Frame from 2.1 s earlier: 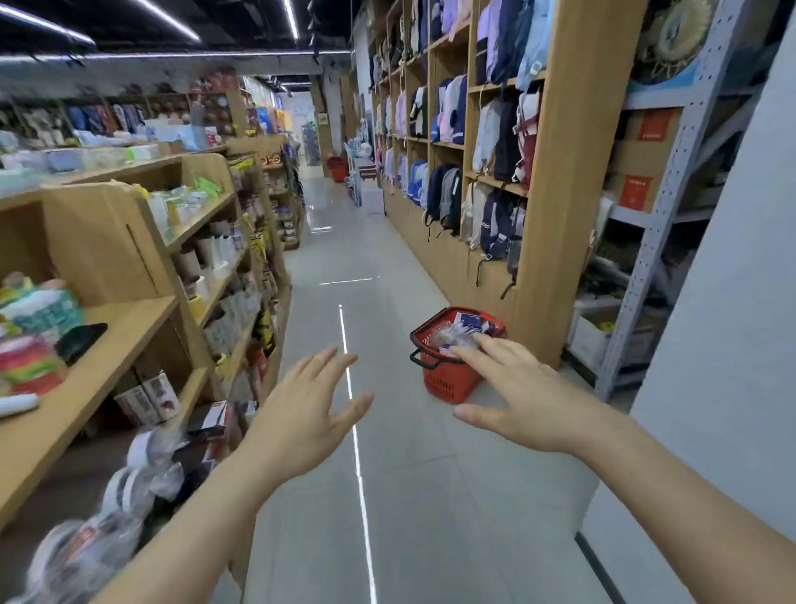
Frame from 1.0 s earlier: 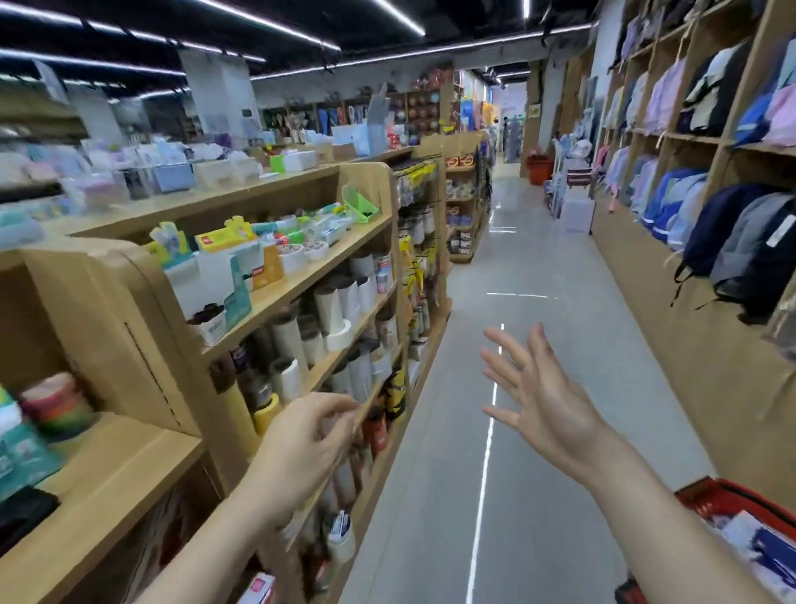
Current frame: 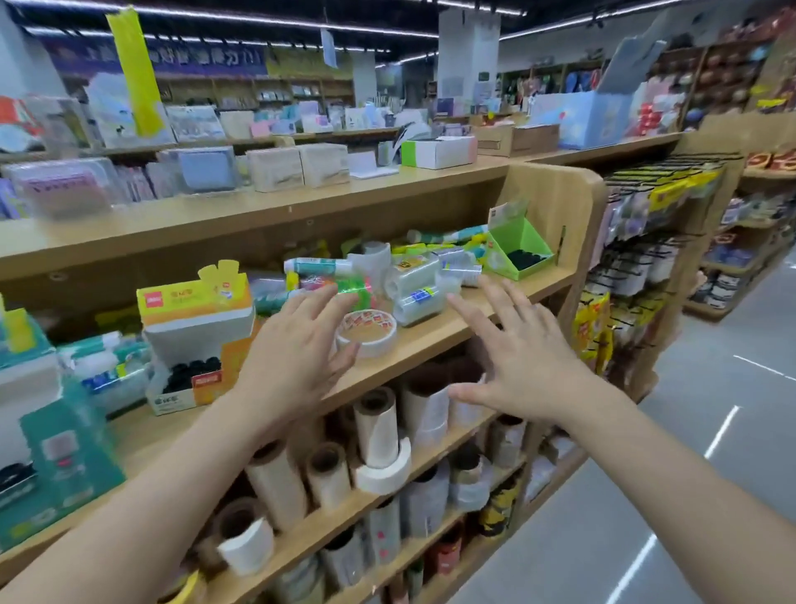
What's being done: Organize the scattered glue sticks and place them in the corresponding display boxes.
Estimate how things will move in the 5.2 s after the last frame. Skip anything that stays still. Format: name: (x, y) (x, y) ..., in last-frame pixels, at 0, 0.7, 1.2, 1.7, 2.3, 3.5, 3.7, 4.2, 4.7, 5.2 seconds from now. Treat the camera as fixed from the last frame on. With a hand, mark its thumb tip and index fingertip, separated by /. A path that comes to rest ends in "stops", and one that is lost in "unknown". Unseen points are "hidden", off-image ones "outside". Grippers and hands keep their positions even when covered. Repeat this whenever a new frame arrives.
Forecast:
green glue stick: hidden hidden hidden hidden hidden (461, 277) (459, 277) (517, 227) (524, 243) (538, 241)
stack of small clear tape rolls: (418, 305) (433, 292) (411, 274) (400, 280) (396, 285) stops
left hand: (358, 340)/(352, 294) (442, 301)/(412, 280) (416, 284)/(390, 275) (408, 286)/(391, 284) (438, 308)/(426, 288) (456, 271)/(426, 251) (455, 272)/(422, 254) (484, 257)/(483, 246) (484, 262)/(474, 251) (480, 263)/(472, 250)
right hand: (444, 386)/(451, 288) (434, 275)/(421, 245) (429, 287)/(413, 245) (437, 291)/(436, 240) (466, 288)/(463, 261) (482, 283)/(459, 260) (483, 289)/(462, 267) (511, 238)/(513, 211) (520, 249)/(523, 224) (534, 244)/(530, 227)

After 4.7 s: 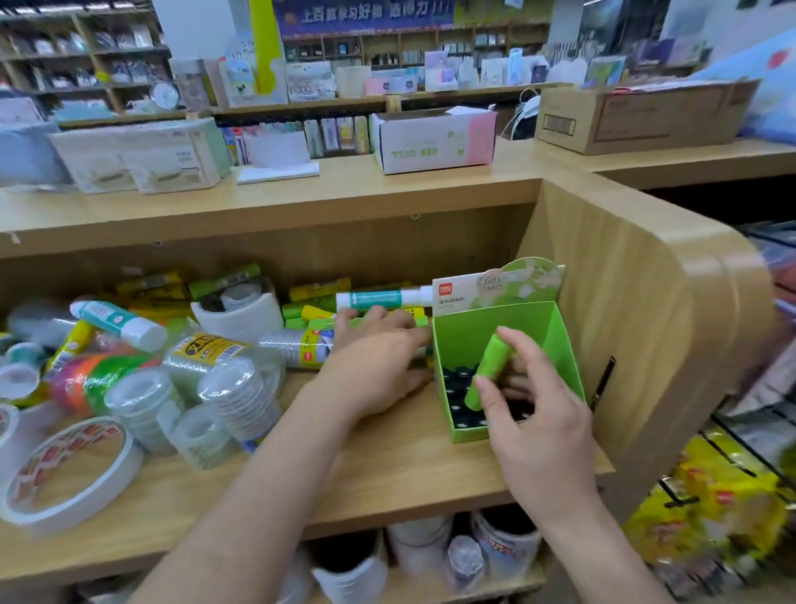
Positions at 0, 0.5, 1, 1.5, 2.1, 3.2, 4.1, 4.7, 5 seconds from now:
green glue stick: (488, 371) (518, 378) (486, 366) (491, 364) (519, 392) (528, 420) (454, 384) (433, 392) (436, 376)
yellow glue stick: hidden hidden hidden (411, 326) (400, 345) (426, 408) (405, 427) (395, 404) (393, 399)
large teal and white glue stick: hidden hidden hidden (415, 302) (436, 331) (551, 463) (507, 374) (472, 375) (488, 358)
green display box: (504, 359) (504, 359) (504, 359) (504, 359) (504, 359) (504, 359) (504, 359) (446, 347) (448, 345)
left hand: (432, 364)/(431, 335) (433, 360)/(436, 328) (426, 362)/(427, 339) (410, 335)/(426, 306) (431, 407)/(395, 359) (454, 436)/(452, 439) (418, 440)/(423, 414) (419, 416)/(420, 373) (420, 410)/(424, 380)
right hand: (477, 380)/(497, 329) (508, 383)/(509, 341) (485, 384)/(480, 333) (482, 378)/(482, 326) (499, 370)/(504, 325) (534, 431)/(539, 380) (452, 378)/(464, 351) (428, 394)/(424, 355) (434, 379)/(438, 341)

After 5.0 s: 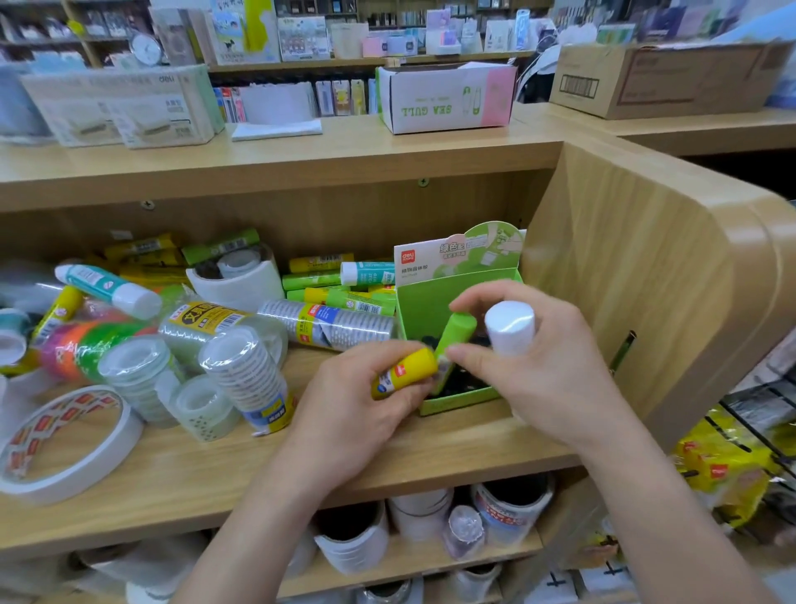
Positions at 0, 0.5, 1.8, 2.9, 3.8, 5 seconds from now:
green glue stick: (451, 349) (420, 313) hidden hidden hidden hidden
yellow glue stick: (404, 372) (385, 367) (337, 361) outside outside outside
large teal and white glue stick: (510, 330) (457, 297) (433, 326) outside outside outside
left hand: (432, 384)/(436, 353) (412, 375)/(403, 336) (360, 345)/(377, 355) outside outside outside
right hand: (448, 352)/(455, 313) (416, 308)/(435, 290) (452, 227)/(404, 249) outside outside outside

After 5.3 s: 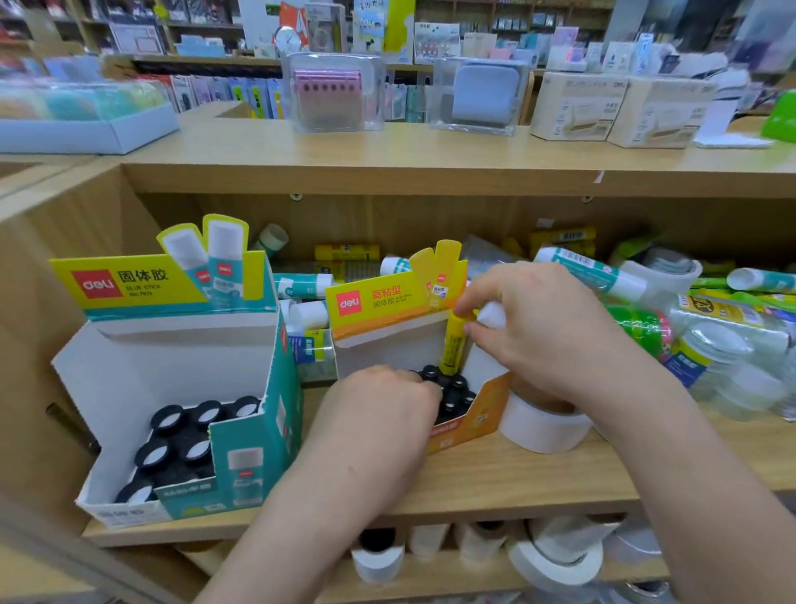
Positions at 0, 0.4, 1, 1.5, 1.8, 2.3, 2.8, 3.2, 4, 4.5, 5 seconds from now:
large teal and white glue stick: (493, 318) (494, 330) (571, 369) (535, 308) (308, 307) (142, 370) (153, 380) (151, 354) (152, 366) (153, 374) (153, 374)
large teal and white glue stick: hidden hidden hidden hidden hidden (526, 309) (526, 309) (526, 309) (526, 309) (526, 309) (549, 276)
left hand: (414, 397)/(444, 372) (435, 364)/(463, 308) (445, 373)/(470, 301) (539, 385)/(504, 278) (251, 397)/(239, 294) (161, 507)/(177, 514) (143, 494)/(165, 443) (116, 446)/(97, 335) (116, 374)/(155, 316) (535, 338)/(556, 323) (558, 286)/(563, 268)
right hand: (457, 321)/(448, 308) (468, 337)/(435, 314) (495, 321)/(460, 304) (583, 202)/(575, 180) (334, 245)/(315, 188) (89, 354)/(74, 300) (130, 325)/(134, 323) (161, 340)/(105, 332) (322, 397)/(319, 325) (637, 327)/(622, 285) (604, 280)/(570, 258)

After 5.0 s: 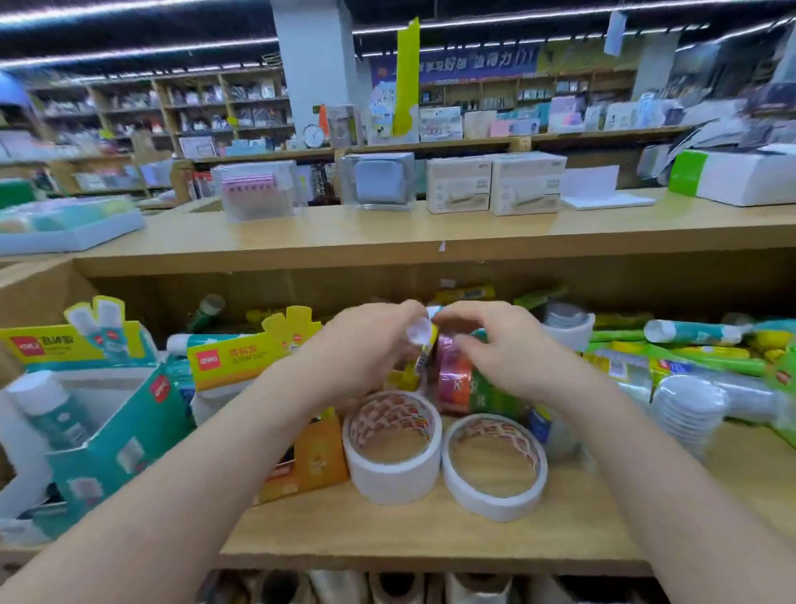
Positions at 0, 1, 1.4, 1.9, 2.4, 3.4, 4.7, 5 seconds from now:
large teal and white glue stick: (418, 333) (326, 375) (315, 373) (309, 364) (328, 346) (198, 487) (251, 453) (226, 420)
yellow glue stick: hidden hidden hidden (383, 301) (382, 302) (261, 423) (255, 402) (235, 393)
yellow glue stick: hidden hidden hidden (358, 329) (418, 328) (335, 403) hidden (282, 338)
yellow glue stick: hidden hidden hidden (380, 324) (463, 319) (377, 363) (294, 357) (338, 325)
left hand: (414, 342)/(423, 325) (364, 375)/(342, 359) (346, 366)/(332, 359) (342, 358)/(327, 350) (384, 343)/(364, 313) (269, 464)/(244, 451) (262, 436)/(265, 387) (259, 410)/(243, 399)
right hand: (454, 336)/(428, 317) (357, 392)/(391, 354) (362, 392)/(373, 357) (360, 333)/(377, 339) (413, 293)/(406, 315) (312, 394)/(324, 360) (281, 377)/(287, 374) (294, 306)/(286, 284)

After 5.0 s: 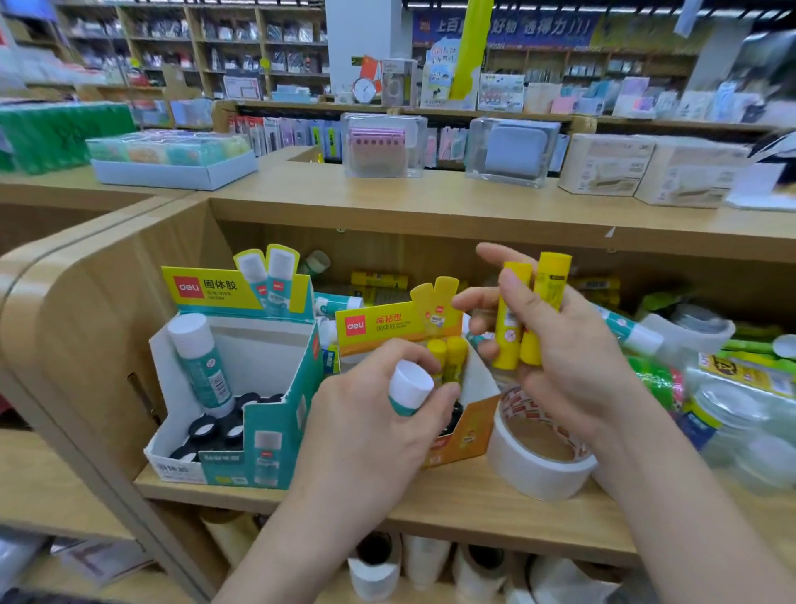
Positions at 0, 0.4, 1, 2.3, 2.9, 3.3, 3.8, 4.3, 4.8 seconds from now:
large teal and white glue stick: (409, 390) (432, 386) (398, 427) (400, 447) (404, 407) (229, 357) (274, 306) (224, 377) (228, 375)
yellow glue stick: (511, 316) (505, 341) (489, 346) (419, 364) (412, 372) (400, 375) (400, 375) hidden hidden
yellow glue stick: (544, 308) (552, 328) (599, 313) (451, 313) (431, 336) (458, 269) (378, 254) (234, 338) (234, 334)
left hand: (466, 386)/(441, 372) (506, 389)/(477, 371) (477, 391)/(444, 368) (424, 428)/(405, 410) (448, 387)/(433, 348) (313, 301)/(299, 334) (233, 342)/(224, 315) (184, 406)/(192, 329) (214, 389)/(207, 330)
right hand: (497, 281)/(475, 256) (502, 294)/(488, 282) (523, 312)/(515, 311) (418, 342)/(420, 333) (409, 351)/(437, 361) (400, 272)/(379, 280) (305, 275)/(293, 256) (220, 346)/(187, 334) (232, 352)/(207, 352)

